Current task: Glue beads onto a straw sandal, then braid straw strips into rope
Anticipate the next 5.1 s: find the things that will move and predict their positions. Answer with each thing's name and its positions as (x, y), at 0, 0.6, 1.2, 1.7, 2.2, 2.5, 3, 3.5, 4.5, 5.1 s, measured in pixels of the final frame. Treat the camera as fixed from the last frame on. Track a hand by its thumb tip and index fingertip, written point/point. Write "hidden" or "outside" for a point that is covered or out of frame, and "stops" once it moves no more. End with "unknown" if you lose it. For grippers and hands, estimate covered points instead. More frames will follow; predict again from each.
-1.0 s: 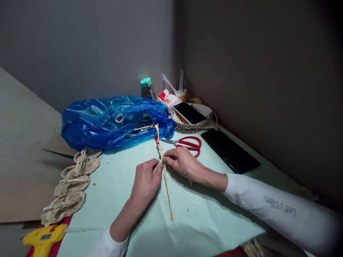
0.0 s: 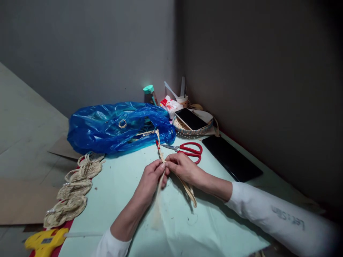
left hand: (167, 163)/(168, 168) (167, 167)/(167, 179) (164, 166)/(166, 173) (165, 167)/(166, 172) (163, 169)/(162, 178) (166, 172)/(168, 182) (161, 166)/(162, 165) (165, 170)/(166, 168) (165, 170)/(161, 179) (166, 170)/(166, 178)
right hand: (166, 164)/(167, 173) (172, 170)/(174, 174) (167, 163)/(169, 170) (162, 167)/(166, 176) (167, 166)/(172, 175) (166, 167)/(172, 178) (165, 167)/(165, 176) (169, 170)/(172, 178) (171, 186)/(168, 183) (164, 168)/(169, 178)

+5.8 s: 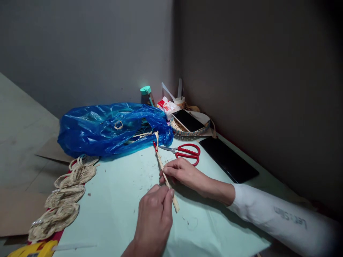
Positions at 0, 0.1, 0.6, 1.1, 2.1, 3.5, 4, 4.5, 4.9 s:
left hand: (172, 190)/(172, 206) (177, 196)/(175, 212) (161, 170)/(162, 167) (166, 173)/(165, 177) (161, 174)/(162, 180) (159, 174)/(161, 175) (162, 177)/(163, 180) (163, 179)/(168, 190) (161, 182)/(166, 184)
right hand: (164, 172)/(164, 183) (162, 175)/(165, 185) (165, 173)/(168, 184) (169, 178)/(171, 184) (161, 174)/(163, 181) (157, 176)/(163, 187) (168, 181)/(166, 180) unknown

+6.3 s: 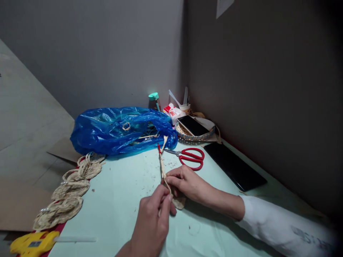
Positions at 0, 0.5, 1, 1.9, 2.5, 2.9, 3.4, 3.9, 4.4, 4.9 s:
left hand: (171, 196)/(174, 205) (165, 179)/(165, 176) (169, 182)/(165, 185) (164, 182)/(160, 194) (171, 186)/(170, 197) (172, 197)/(165, 223) (177, 211)/(171, 227) (165, 201)/(168, 217) (173, 189)/(175, 186) (169, 179)/(168, 192)
right hand: (167, 181)/(170, 192) (164, 182)/(166, 197) (170, 184)/(173, 191) (174, 207)/(163, 203) (165, 182)/(174, 192) (168, 182)/(175, 189) (168, 183)/(173, 192) (169, 181)/(177, 190) (167, 183)/(170, 195) (171, 186)/(175, 190)

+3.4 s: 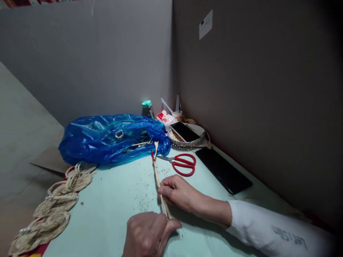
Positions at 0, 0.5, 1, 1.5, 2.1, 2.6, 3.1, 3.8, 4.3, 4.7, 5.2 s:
braided straw rope: (159, 186) (160, 187) (158, 185) (159, 180) (161, 181) (160, 181) (160, 171) stops
left hand: (169, 220)/(164, 238) (156, 210)/(160, 227) (164, 197)/(167, 194) (161, 187)/(160, 200) (156, 194)/(161, 203) (160, 196)/(158, 191) (132, 142)/(140, 145) (125, 133)/(133, 119) (121, 132)/(132, 120) (119, 133)/(127, 120) (120, 134)/(127, 122)
right hand: (160, 191)/(165, 201) (161, 189)/(169, 197) (159, 191)/(163, 203) (163, 194)/(168, 198) (156, 166)/(161, 173) (155, 134)/(152, 139) (152, 131)/(144, 134) (147, 131)/(146, 134) (143, 133)/(142, 135) (135, 139)/(132, 139) (128, 132)/(127, 137)

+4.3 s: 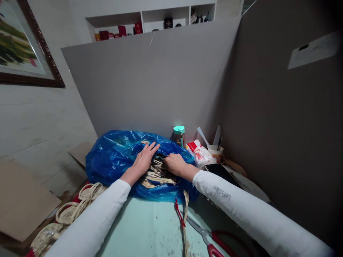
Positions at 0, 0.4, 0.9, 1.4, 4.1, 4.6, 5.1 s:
left hand: (145, 158)/(159, 145) (142, 158)/(154, 144) (143, 160)/(153, 146) (143, 161)/(152, 150) (143, 144)/(143, 144) (146, 141)/(152, 140) (150, 148)/(155, 148)
right hand: (168, 164)/(167, 165) (158, 170)/(154, 168) (152, 160)/(149, 165) (183, 159)/(182, 158) unknown

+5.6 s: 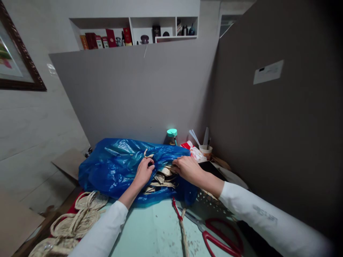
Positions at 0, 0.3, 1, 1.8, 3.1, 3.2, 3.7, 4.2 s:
bunch of straw strips: (168, 170) (170, 169) (181, 166) (173, 169) (187, 200) (194, 204) (202, 212) (203, 209)
left hand: (153, 166)/(155, 165) (161, 169)/(156, 160) (161, 171)/(158, 160) (160, 171)/(158, 162) (203, 211)/(197, 200) (206, 218)/(199, 205) (206, 224)/(201, 215) (205, 223)/(202, 216)
right hand: (175, 167)/(177, 170) (173, 166)/(175, 167) (189, 163)/(187, 164) (182, 168)/(180, 171) (215, 220)/(211, 223) (221, 219)/(217, 224) (208, 241)/(205, 234) (212, 227)/(208, 226)

